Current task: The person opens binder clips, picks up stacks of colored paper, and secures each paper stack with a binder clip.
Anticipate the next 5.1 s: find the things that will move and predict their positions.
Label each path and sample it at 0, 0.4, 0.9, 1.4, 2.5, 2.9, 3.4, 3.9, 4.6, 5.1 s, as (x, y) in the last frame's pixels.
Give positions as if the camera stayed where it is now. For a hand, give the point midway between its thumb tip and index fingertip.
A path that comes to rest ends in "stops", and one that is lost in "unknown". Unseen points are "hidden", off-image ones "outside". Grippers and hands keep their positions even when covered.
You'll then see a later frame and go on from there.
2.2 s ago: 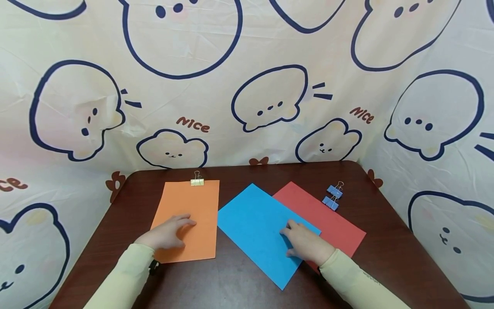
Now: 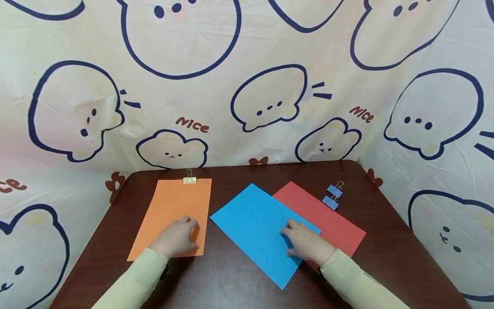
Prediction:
orange paper stack with yellow binder clip: (175, 216) (166, 213) (158, 211) (150, 209) (145, 208) stops
left hand: (193, 238) (184, 234) (174, 230) (166, 228) (159, 225) (170, 217) (204, 223) (226, 236) (236, 247) (237, 250)

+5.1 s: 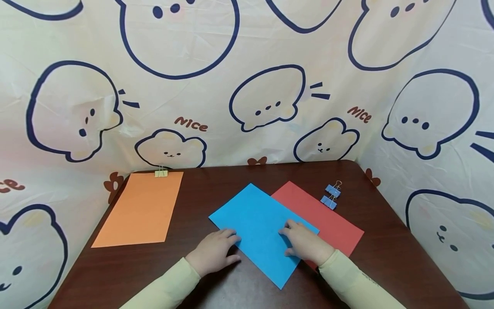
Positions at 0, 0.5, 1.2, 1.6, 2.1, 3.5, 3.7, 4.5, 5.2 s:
right hand: (277, 244) (277, 243) (277, 244) (277, 243) (277, 243) (277, 244) (276, 244) (279, 237) (288, 216)

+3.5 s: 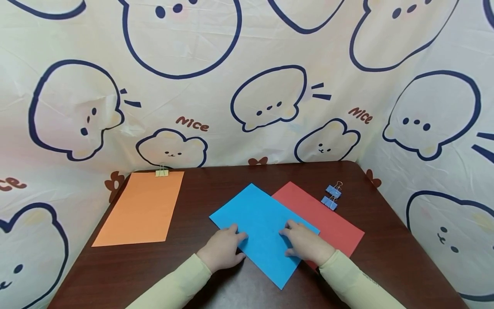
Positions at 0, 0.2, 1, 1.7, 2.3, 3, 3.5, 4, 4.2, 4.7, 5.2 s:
right hand: (278, 244) (277, 244) (280, 237) (289, 217) (311, 192) (325, 192) (328, 194) (328, 196) (328, 196) (326, 197) (323, 201)

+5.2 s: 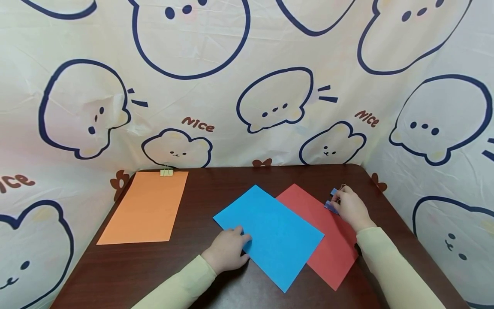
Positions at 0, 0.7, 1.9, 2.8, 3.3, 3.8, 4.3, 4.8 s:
blue binder clip: (331, 208) (330, 207) (331, 207) (329, 202) (323, 204) (319, 208) stops
left hand: (245, 248) (245, 249) (245, 249) (245, 245) (243, 243) (232, 230) (216, 219) (217, 221)
right hand: (328, 204) (327, 210) (327, 206) (326, 202) (320, 204) (315, 208) stops

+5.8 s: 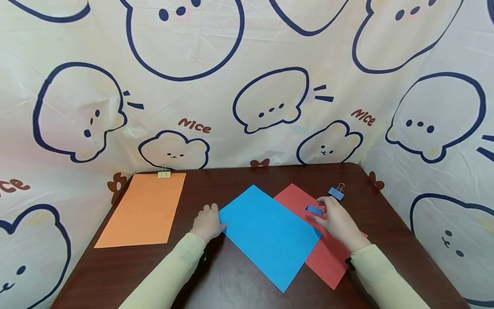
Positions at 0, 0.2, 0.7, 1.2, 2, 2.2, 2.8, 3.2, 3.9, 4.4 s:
blue binder clip: (315, 209) (314, 210) (313, 211) (313, 210) (310, 209) (307, 207) (298, 205) (293, 207) (282, 213) (282, 210)
right hand: (311, 210) (311, 210) (310, 210) (310, 210) (306, 209) (303, 207) (293, 205) (289, 206) (278, 214) (278, 210)

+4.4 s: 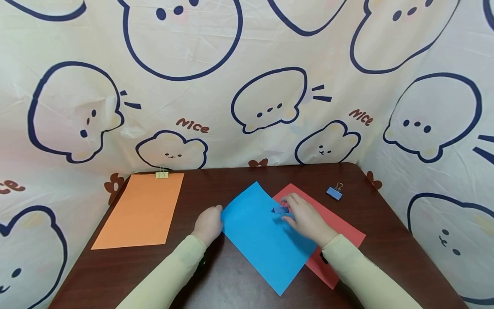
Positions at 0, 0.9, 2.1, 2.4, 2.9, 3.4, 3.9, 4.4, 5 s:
blue paper stack: (267, 233) (268, 233) (268, 234) (267, 234) (266, 236) (263, 243) (261, 249) (260, 252) (259, 253)
blue binder clip: (280, 210) (278, 205) (271, 198) (270, 197) (270, 197) (269, 196) (266, 198) (263, 198) (260, 199)
left hand: (216, 218) (216, 217) (217, 214) (217, 212) (218, 210) (221, 210) (224, 211) (227, 209) (228, 208)
right hand: (277, 210) (277, 205) (268, 198) (267, 198) (267, 196) (266, 196) (263, 198) (259, 198) (256, 197)

